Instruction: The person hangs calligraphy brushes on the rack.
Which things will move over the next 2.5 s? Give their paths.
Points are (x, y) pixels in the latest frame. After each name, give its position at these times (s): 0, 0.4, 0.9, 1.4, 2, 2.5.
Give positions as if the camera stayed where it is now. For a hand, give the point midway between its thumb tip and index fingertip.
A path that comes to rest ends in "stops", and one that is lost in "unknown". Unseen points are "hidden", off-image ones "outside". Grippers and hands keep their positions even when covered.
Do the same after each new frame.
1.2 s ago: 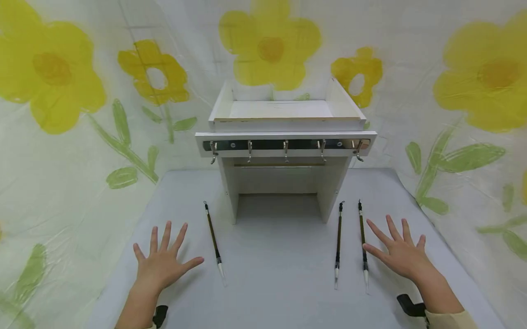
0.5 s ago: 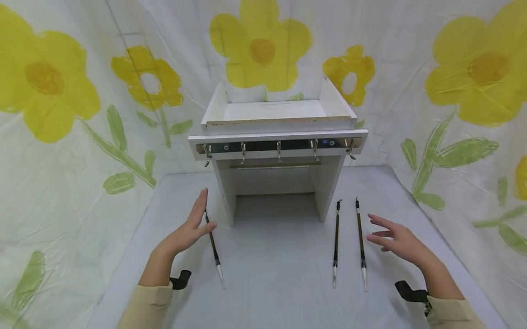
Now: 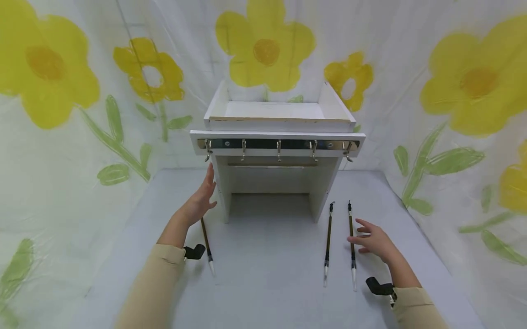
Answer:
calligraphy brush with brown handle: (352, 244) (352, 244) (347, 240) (354, 228) (357, 212) (353, 215)
right hand: (349, 230) (342, 232) (344, 231) (348, 220) (349, 212) (346, 216)

